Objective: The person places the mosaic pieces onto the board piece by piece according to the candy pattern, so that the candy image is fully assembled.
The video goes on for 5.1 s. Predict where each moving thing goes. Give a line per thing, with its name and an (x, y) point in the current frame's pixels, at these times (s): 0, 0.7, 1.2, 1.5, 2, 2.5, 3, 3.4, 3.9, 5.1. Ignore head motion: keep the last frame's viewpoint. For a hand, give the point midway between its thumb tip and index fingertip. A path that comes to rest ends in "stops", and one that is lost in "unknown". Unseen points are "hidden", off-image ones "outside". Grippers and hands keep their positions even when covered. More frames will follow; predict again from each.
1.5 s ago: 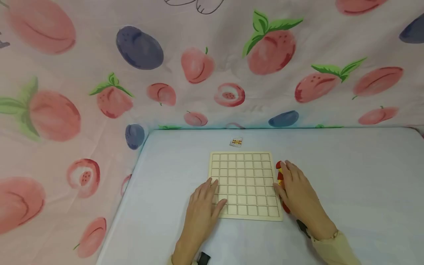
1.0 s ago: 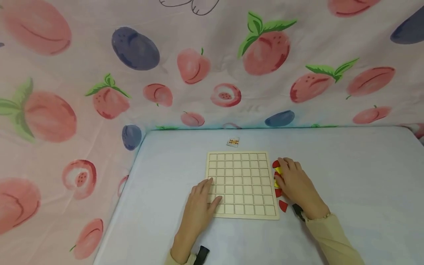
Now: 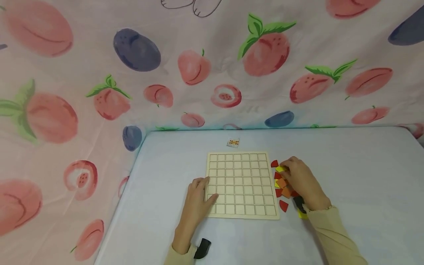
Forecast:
red quarter-circle tile: hidden hidden (281, 169) (272, 170) (266, 169) (265, 171) stops
right hand: (281, 171) (283, 167) (278, 170) (271, 172) (265, 170) (264, 171) (265, 172) (265, 171) (267, 169) (277, 169)

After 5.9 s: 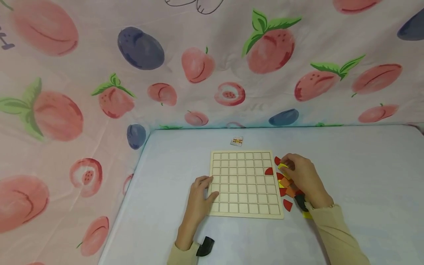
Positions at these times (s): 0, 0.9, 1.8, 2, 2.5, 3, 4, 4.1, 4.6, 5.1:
yellow square tile: (282, 166) (270, 180) stops
right hand: (281, 167) (269, 179) (268, 179) (268, 179) (268, 180) (269, 176) (276, 163) stops

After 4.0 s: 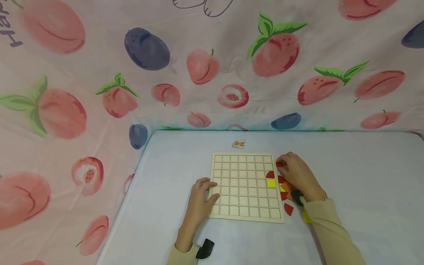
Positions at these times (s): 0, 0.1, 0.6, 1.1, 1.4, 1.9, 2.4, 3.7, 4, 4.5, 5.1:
red quarter-circle tile: (280, 164) (279, 164) (280, 164) (279, 164) (279, 167) (278, 172) (275, 181) (272, 190) stops
right hand: (278, 166) (278, 166) (278, 164) (276, 166) (276, 169) (275, 175) (272, 183) (272, 192) stops

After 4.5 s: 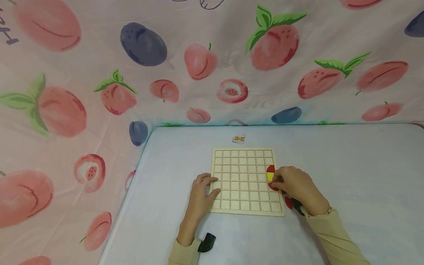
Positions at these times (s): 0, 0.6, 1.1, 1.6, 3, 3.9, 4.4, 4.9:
orange square tile: hidden hidden hidden hidden (287, 178) (277, 173) (266, 174) (262, 177)
right hand: (273, 187) (273, 186) (280, 178) (282, 174) (284, 179) (273, 173) (263, 174) (261, 175)

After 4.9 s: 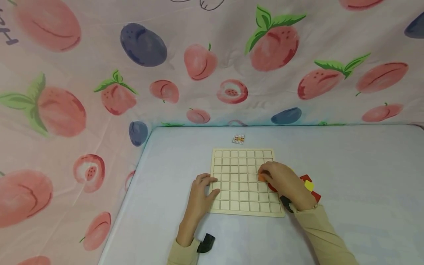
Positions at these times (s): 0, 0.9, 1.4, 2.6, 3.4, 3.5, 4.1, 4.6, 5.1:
red quarter-circle tile: hidden hidden hidden (281, 172) (271, 166) (269, 166) (261, 168) stops
right hand: (261, 176) (261, 177) (270, 172) (279, 175) (269, 169) (268, 168) (261, 168) (260, 169) (262, 166)

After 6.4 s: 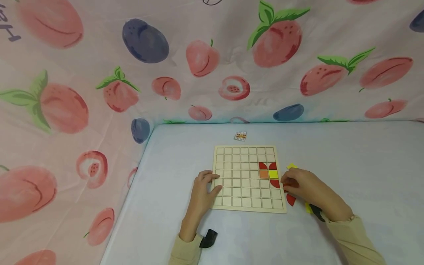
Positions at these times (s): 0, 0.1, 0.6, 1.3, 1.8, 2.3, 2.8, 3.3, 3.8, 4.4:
red quarter-circle tile: (286, 186) (286, 186) (287, 187) (287, 184) (280, 178) (266, 182) stops
right hand: (282, 187) (283, 188) (284, 190) (285, 188) (275, 182) (266, 182) (264, 183) (263, 183) (268, 181) (279, 177)

